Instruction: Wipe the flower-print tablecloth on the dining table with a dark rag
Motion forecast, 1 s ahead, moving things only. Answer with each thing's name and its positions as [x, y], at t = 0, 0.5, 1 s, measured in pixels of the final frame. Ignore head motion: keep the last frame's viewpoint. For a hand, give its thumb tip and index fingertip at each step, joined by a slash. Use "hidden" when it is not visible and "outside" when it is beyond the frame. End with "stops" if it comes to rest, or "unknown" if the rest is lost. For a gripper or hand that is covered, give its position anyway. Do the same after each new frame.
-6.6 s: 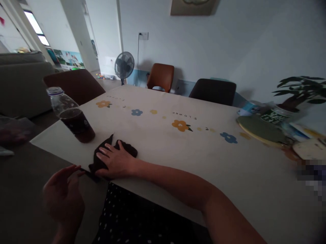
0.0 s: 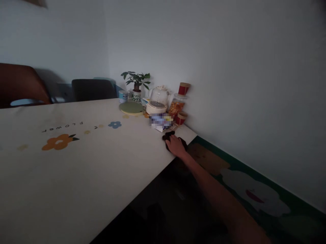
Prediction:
dark rag: [173, 142] [101, 180] [70, 208]
right hand: [167, 140]/[169, 137] [69, 201]/[86, 172] [96, 182]/[93, 176]

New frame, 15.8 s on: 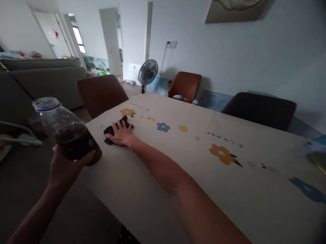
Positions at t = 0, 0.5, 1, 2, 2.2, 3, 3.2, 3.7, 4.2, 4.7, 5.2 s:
dark rag: [117, 130] [108, 123] [113, 156] [120, 187] [87, 165] [93, 165] [117, 184] [189, 239] [104, 176] [69, 143] [87, 162]
clear plastic bottle of dark drink: [70, 134] [10, 142] [12, 141] [15, 139] [11, 137] outside outside [8, 131] outside outside outside
left hand: [96, 149]/[77, 138] [55, 158]/[30, 147] unknown
right hand: [105, 134]/[113, 123] [94, 127]/[104, 118] [97, 172]/[104, 150] [107, 216]/[105, 184] [71, 181]/[76, 162] [82, 178]/[83, 161] [109, 205]/[106, 180] outside/[169, 240] [92, 193]/[91, 176] [48, 154]/[61, 139] [72, 178]/[76, 158]

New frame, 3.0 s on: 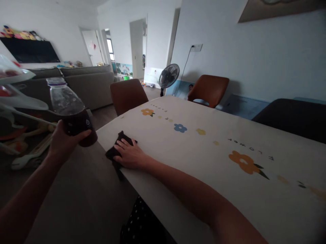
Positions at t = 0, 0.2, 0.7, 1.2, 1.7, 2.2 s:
dark rag: [120, 150] [138, 167] [198, 226] [128, 159] [104, 132] [116, 148]
clear plastic bottle of dark drink: [73, 113] [73, 114] [79, 116] [62, 122] [53, 123] [58, 121]
left hand: [92, 131]/[77, 122] [91, 132]/[76, 123] [96, 135]/[80, 125] [81, 139]/[65, 127] [76, 139]/[60, 129] [79, 138]/[63, 127]
right hand: [113, 158]/[113, 146] [132, 180]/[129, 163] outside/[178, 221] [120, 170]/[118, 158] [91, 137]/[98, 128] [106, 156]/[108, 143]

